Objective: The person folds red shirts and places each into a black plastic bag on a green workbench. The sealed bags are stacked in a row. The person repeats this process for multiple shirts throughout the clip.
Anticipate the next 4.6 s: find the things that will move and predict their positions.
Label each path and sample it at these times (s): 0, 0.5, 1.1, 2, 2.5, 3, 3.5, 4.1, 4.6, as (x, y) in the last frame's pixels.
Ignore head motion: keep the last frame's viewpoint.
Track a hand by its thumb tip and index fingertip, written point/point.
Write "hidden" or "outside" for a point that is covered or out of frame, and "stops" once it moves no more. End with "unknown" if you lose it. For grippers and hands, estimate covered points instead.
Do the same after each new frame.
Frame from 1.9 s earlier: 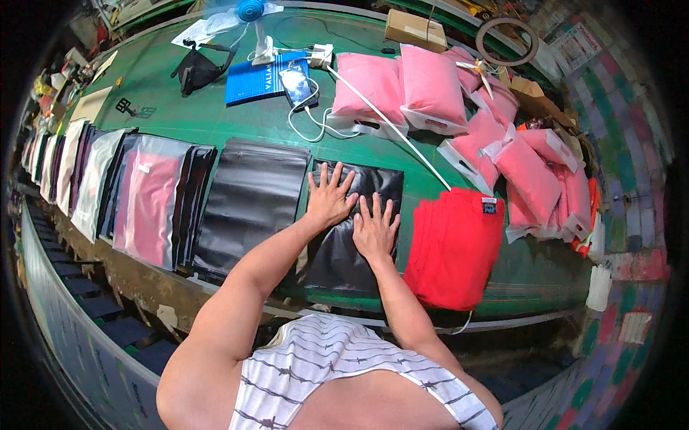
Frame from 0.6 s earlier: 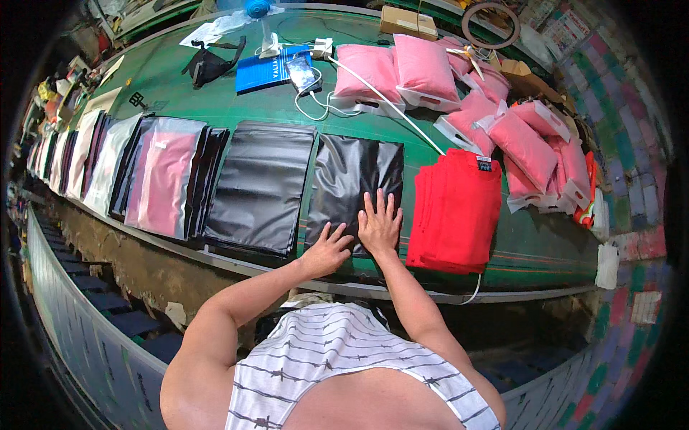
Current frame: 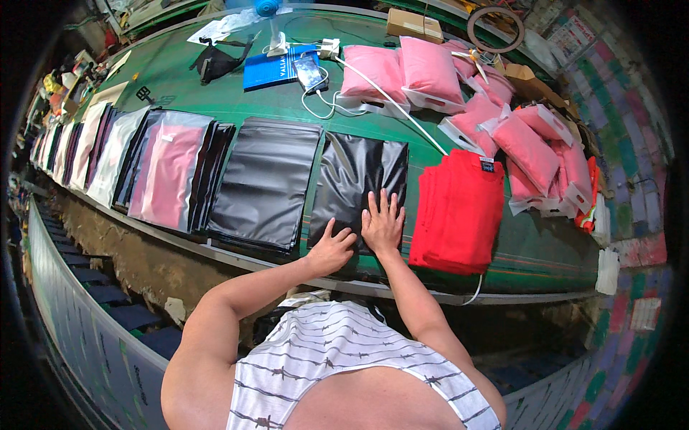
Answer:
black and clear plastic bag with red shirt: (360, 190) (360, 190) (368, 214) (357, 214) (365, 220) (289, 187) (166, 174) stops
black and clear plastic bag: (265, 184) (265, 184) (265, 184) (265, 184) (265, 184) (265, 184) (265, 184) (288, 183) (282, 186)
left hand: (342, 260)/(343, 253) (318, 252)/(316, 246) (303, 192)/(318, 191) (327, 224)/(324, 212) (330, 229)/(321, 220) (255, 192)/(256, 186) (146, 178)/(144, 167) (195, 195)/(195, 185) (264, 230)/(266, 220)
right hand: (366, 212)/(373, 193) (367, 212)/(375, 192) (433, 205)/(416, 202) (385, 253)/(390, 229) (400, 250)/(398, 219) (326, 231)/(336, 187) (195, 208)/(197, 176) (305, 206)/(319, 203) (314, 209)/(323, 211)

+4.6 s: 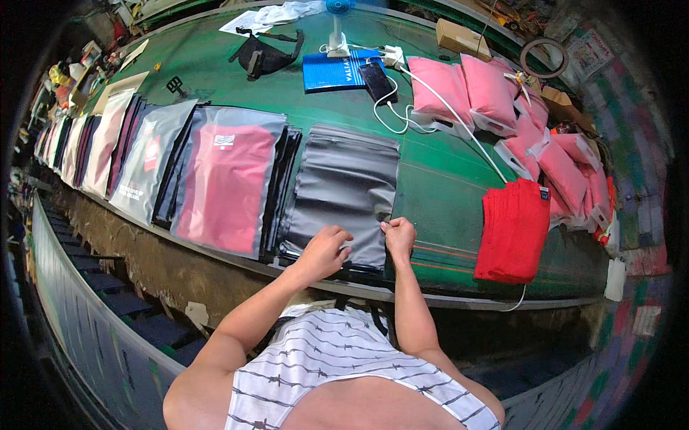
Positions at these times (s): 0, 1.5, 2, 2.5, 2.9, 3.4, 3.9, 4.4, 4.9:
black and clear plastic bag: (344, 198) (436, 176) stops
folded red shirt: (517, 231) (517, 231) (520, 229) (506, 251) (487, 273) (429, 241) (423, 243) stops
left hand: (349, 250)/(350, 239) (464, 275)/(463, 269) (492, 281)/(494, 275) (498, 270)/(497, 246) (473, 288)/(473, 255) (406, 246)/(398, 223) (413, 212)/(414, 195) (421, 208)/(424, 197) (422, 205)/(426, 202)
right hand: (382, 224)/(391, 226) (512, 274)/(503, 278) (525, 270)/(529, 266) (530, 277)/(531, 270) (517, 274)/(525, 251) (465, 247)/(468, 228) (435, 209)/(437, 192) (429, 219)/(430, 212) (420, 234)/(425, 226)

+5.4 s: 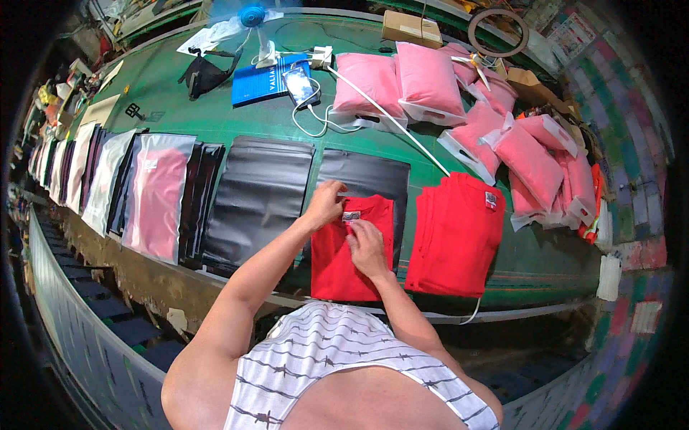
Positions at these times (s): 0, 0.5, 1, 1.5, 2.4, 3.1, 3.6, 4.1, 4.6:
black and clear plastic bag: (364, 177) (364, 177) (364, 177) (364, 177) (364, 177) (364, 177) (340, 218) stops
folded red shirt: (351, 249) (353, 245) (364, 212) (363, 212) (365, 202) (368, 197) stops
left hand: (341, 199)/(342, 190) (325, 216)/(311, 202) (334, 194)/(336, 187) (317, 239)/(327, 232) (355, 241)/(352, 220) (345, 278)/(347, 273) (361, 282)/(362, 275) (358, 278)/(366, 271) (322, 268)/(324, 263)
right hand: (350, 236)/(355, 225) (383, 223)/(387, 222) (406, 196)/(414, 207) (398, 240)/(395, 233) (364, 248)/(368, 239) (382, 238)/(384, 229) stops

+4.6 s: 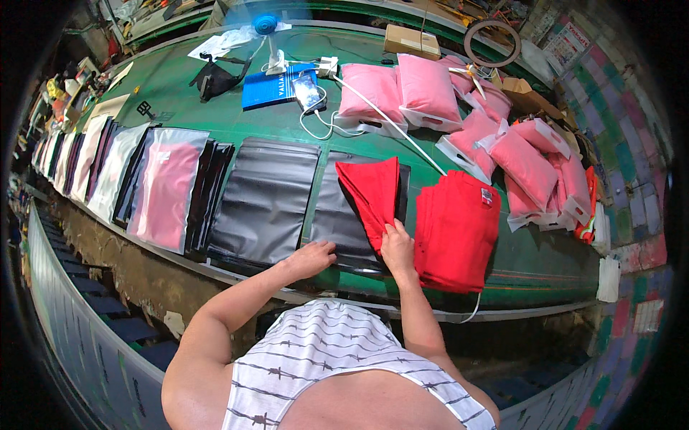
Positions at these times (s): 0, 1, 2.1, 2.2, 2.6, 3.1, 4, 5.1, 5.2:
black and clear plastic bag: (342, 215) (359, 213) (353, 205) (353, 202) (358, 202) (368, 209) stops
folded red shirt: (372, 197) (372, 273) (375, 255) (373, 253) (370, 241) hidden hidden hidden hidden
left hand: (325, 265)/(327, 261) (329, 252)/(335, 230) (350, 247)/(375, 215) (350, 243)/(376, 211) (351, 247)/(379, 217) (331, 258)/(342, 245) (329, 244)/(339, 225) (382, 276)/(383, 270) (371, 274)/(371, 268)
right hand: (384, 234)/(386, 226) (418, 296)/(416, 281) (386, 250)/(386, 241) (386, 245)/(386, 238) (382, 238)/(383, 235) (353, 254)/(358, 235) (393, 259)/(398, 252) (397, 263)/(401, 254) (397, 264)/(402, 255)

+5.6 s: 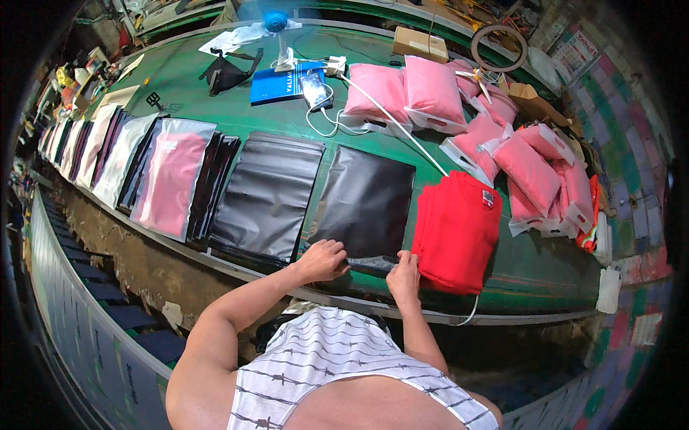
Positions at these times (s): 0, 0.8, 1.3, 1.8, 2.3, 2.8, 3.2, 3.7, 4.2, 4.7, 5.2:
black and clear plastic bag: (363, 210) (363, 206) (363, 206) (363, 206) (363, 206) (363, 206) (363, 206) (363, 206) (364, 206) (371, 205) (350, 181)
left hand: (345, 266)/(340, 260) (370, 184)/(372, 165) (371, 185)/(372, 165) (364, 222)/(364, 197) (363, 219)/(363, 194) (354, 234)/(356, 209) (341, 270)/(343, 265) (314, 261)/(317, 257) (333, 221)/(329, 205) (369, 183)/(365, 183) (311, 155)/(317, 164)
right hand: (395, 264)/(401, 255) (374, 180)/(380, 165) (373, 203)/(380, 187) (374, 202)/(381, 186) (368, 231)/(376, 213) (366, 234)/(375, 216) (368, 233)/(376, 216) (370, 233)/(379, 216) (371, 232)/(383, 215) (399, 229)/(411, 214) (376, 226)/(384, 209)

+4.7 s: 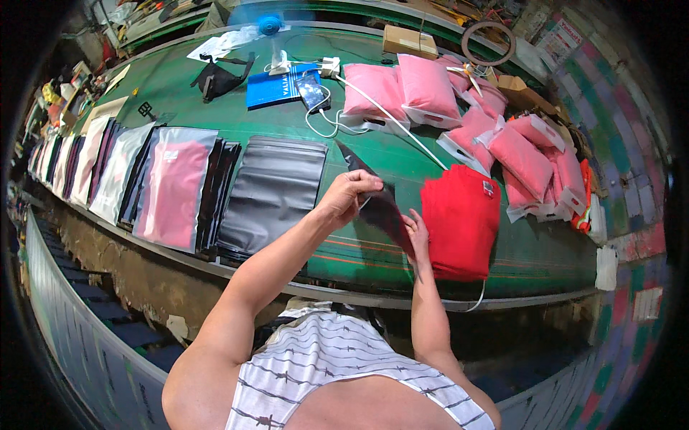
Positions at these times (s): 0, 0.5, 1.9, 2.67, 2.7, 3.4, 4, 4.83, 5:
black and clear plastic bag: (379, 202) (360, 180) (165, 182) (172, 186) stops
folded red shirt: hidden (360, 192) (168, 188) stops
black plastic bag: (271, 197) (271, 197) (271, 197) (276, 203) (276, 203) (286, 199) (375, 203) (392, 208) (392, 208)
left hand: (380, 181)/(375, 181) (321, 157)/(327, 165) (176, 198)/(174, 185) (291, 263)/(293, 252) (294, 264)/(295, 253) (320, 264)/(322, 254) (367, 259)/(375, 235) (420, 258)/(410, 262) (426, 251)/(418, 263)
right hand: (404, 223)/(414, 208) (385, 222)/(391, 205) (231, 217)/(244, 208) (317, 241)/(328, 240) (318, 241)/(328, 241) (337, 226)/(342, 226) (408, 225)/(413, 217) (455, 268)/(443, 271) (457, 265)/(449, 275)

